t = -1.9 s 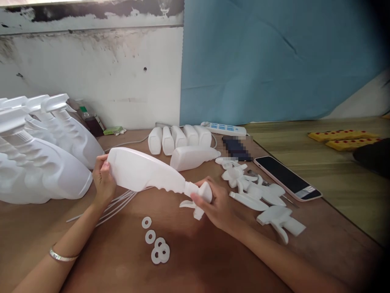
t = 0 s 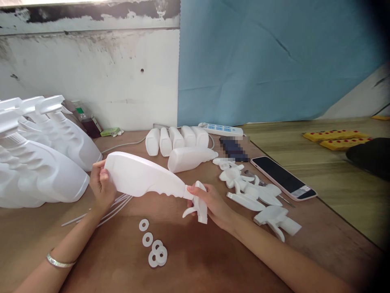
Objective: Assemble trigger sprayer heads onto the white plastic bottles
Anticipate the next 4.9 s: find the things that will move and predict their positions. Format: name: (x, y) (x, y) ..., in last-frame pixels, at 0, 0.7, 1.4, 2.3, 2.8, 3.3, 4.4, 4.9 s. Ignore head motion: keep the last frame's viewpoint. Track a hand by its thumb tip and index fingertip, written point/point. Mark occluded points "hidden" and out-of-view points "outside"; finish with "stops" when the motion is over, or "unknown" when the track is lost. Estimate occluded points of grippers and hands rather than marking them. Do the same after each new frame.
white plastic bottle: (138, 175) (137, 171) (140, 169) (100, 164) (101, 152) (97, 145) stops
white trigger sprayer head: (199, 203) (196, 185) (197, 189) (79, 113) (74, 111) (71, 104) stops
white ring washer: (144, 225) (144, 225) (144, 225) (144, 225) (144, 225) (144, 225) (150, 215) (166, 207)
white trigger sprayer head: (230, 175) (230, 175) (230, 175) (230, 175) (230, 175) (230, 175) (211, 176) (176, 195)
left hand: (104, 171)/(111, 165) (103, 160)/(110, 162) (152, 186)/(141, 153) (103, 127)/(101, 122) (110, 160)/(88, 147) (106, 149)/(86, 141) (154, 219)/(150, 217) (168, 206)/(164, 206)
right hand: (187, 185)/(191, 197) (195, 185)/(196, 197) (194, 183)/(195, 210) (188, 198)/(181, 214) (178, 207)/(178, 215) (178, 205)/(178, 207) (207, 189)/(200, 177) (182, 201)/(177, 194)

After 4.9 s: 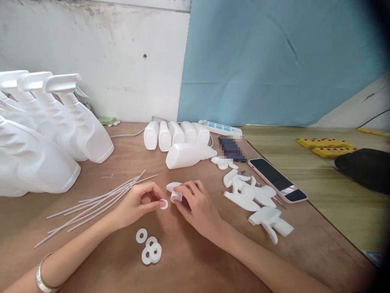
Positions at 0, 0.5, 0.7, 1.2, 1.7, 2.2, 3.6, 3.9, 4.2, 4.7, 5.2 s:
white trigger sprayer head: (175, 191) (171, 198) (171, 200) (166, 205) (168, 208) (169, 208) (166, 209) (168, 210) stops
thin white dip tube: hidden hidden hidden hidden hidden hidden (137, 187) (123, 148) (126, 151) (121, 158) (125, 158)
left hand: (166, 203)/(161, 203) (164, 197)/(159, 198) (165, 197)/(159, 195) (166, 215)/(162, 206) (167, 219)/(168, 214) (167, 218)/(167, 215) (130, 203)/(135, 185) (160, 192)/(155, 189) (165, 198)/(160, 197) (164, 198)/(160, 199) (165, 199)/(160, 201)
right hand: (180, 197)/(175, 191) (176, 204)/(166, 193) (173, 204)/(165, 195) (173, 211)/(166, 202) (173, 214)/(166, 211) (173, 215)/(167, 212) (171, 213)/(167, 202) stops

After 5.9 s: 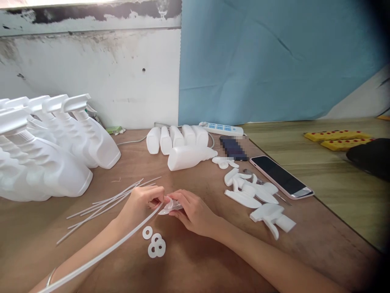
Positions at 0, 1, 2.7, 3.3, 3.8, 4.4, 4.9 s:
white trigger sprayer head: (170, 207) (181, 187) (245, 159) (241, 160) (237, 160) (198, 182) (198, 181)
thin white dip tube: (110, 250) (113, 181) (194, 143) (192, 144) (186, 145) hidden hidden
white plastic bottle: (154, 140) (154, 140) hidden (116, 158) (118, 160) (141, 176) (142, 178)
left hand: (165, 200)/(152, 209) (155, 175)/(163, 168) unknown
right hand: (171, 211)/(169, 202) (185, 188)/(182, 184) (251, 157)/(249, 158) (246, 159)/(245, 156) (241, 158)/(240, 158) (190, 185)/(192, 175) (187, 189)/(192, 175)

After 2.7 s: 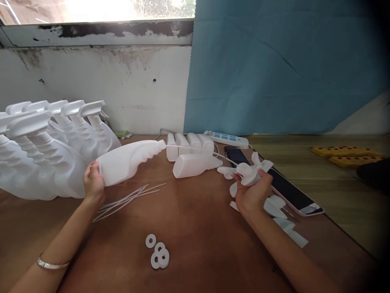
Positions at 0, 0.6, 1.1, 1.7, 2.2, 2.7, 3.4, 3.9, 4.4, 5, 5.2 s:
white trigger sprayer head: (252, 171) (248, 171) (244, 172) (206, 191) (204, 190) (205, 190) (204, 189) (204, 189) (205, 189) (220, 194) (223, 193)
thin white dip tube: (201, 151) (198, 153) (193, 153) hidden hidden hidden hidden hidden hidden hidden hidden
white plastic bottle: hidden (123, 162) (126, 164) (148, 181) (149, 183) (149, 183) (149, 183) (150, 183) (146, 181) (157, 190) (159, 192)
right hand: (258, 170)/(257, 170) (253, 171)/(252, 168) (248, 169)/(247, 169) (197, 194)/(199, 184) (193, 197)/(199, 184) (193, 201)/(197, 185) (195, 188)/(197, 206) (196, 185)/(198, 207) (199, 184)/(202, 207) (201, 200)/(198, 179) (205, 198)/(201, 179)

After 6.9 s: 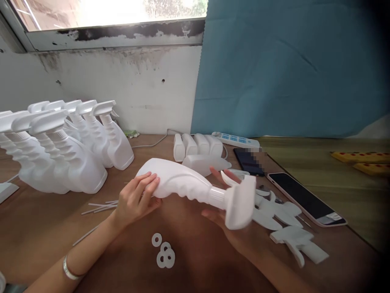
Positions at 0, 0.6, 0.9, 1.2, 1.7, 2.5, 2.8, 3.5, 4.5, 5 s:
white trigger sprayer head: (239, 202) (118, 110) stops
white plastic bottle: (172, 179) (132, 150) stops
white ring washer: (157, 239) (157, 239) (157, 239) (157, 239) (158, 240) (173, 217) (174, 205) (175, 205) (180, 214) (179, 213)
white trigger sprayer head: (238, 173) (238, 173) (238, 173) (238, 173) (239, 174) (177, 192) (180, 193) (180, 204) (183, 212) (182, 213)
left hand: (158, 194)/(162, 183) (130, 160)/(122, 154) (131, 157)/(121, 152) (133, 175)/(120, 177) (156, 243)/(157, 228) (175, 217)/(171, 217) (176, 205)/(171, 206) (175, 204)/(172, 203) (179, 221)/(179, 219) (178, 219)/(179, 219)

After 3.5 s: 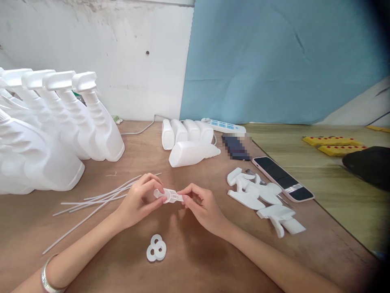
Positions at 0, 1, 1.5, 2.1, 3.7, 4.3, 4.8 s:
white ring washer: (165, 196) (170, 205) (170, 204) (170, 198) stops
white trigger sprayer head: (170, 195) (174, 203) (173, 204) (171, 200) (173, 202) stops
thin white dip tube: hidden hidden hidden hidden (141, 169) (131, 145) (133, 140)
left hand: (165, 195)/(162, 195) (169, 213)/(169, 211) (169, 211)/(170, 210) (168, 208)/(170, 202) (125, 188)/(132, 174) (162, 181)/(160, 181) (166, 186)/(161, 184)
right hand: (184, 196)/(179, 198) (175, 216)/(170, 207) (175, 210)/(172, 210) (172, 207)/(171, 199) (173, 208)/(174, 192) stops

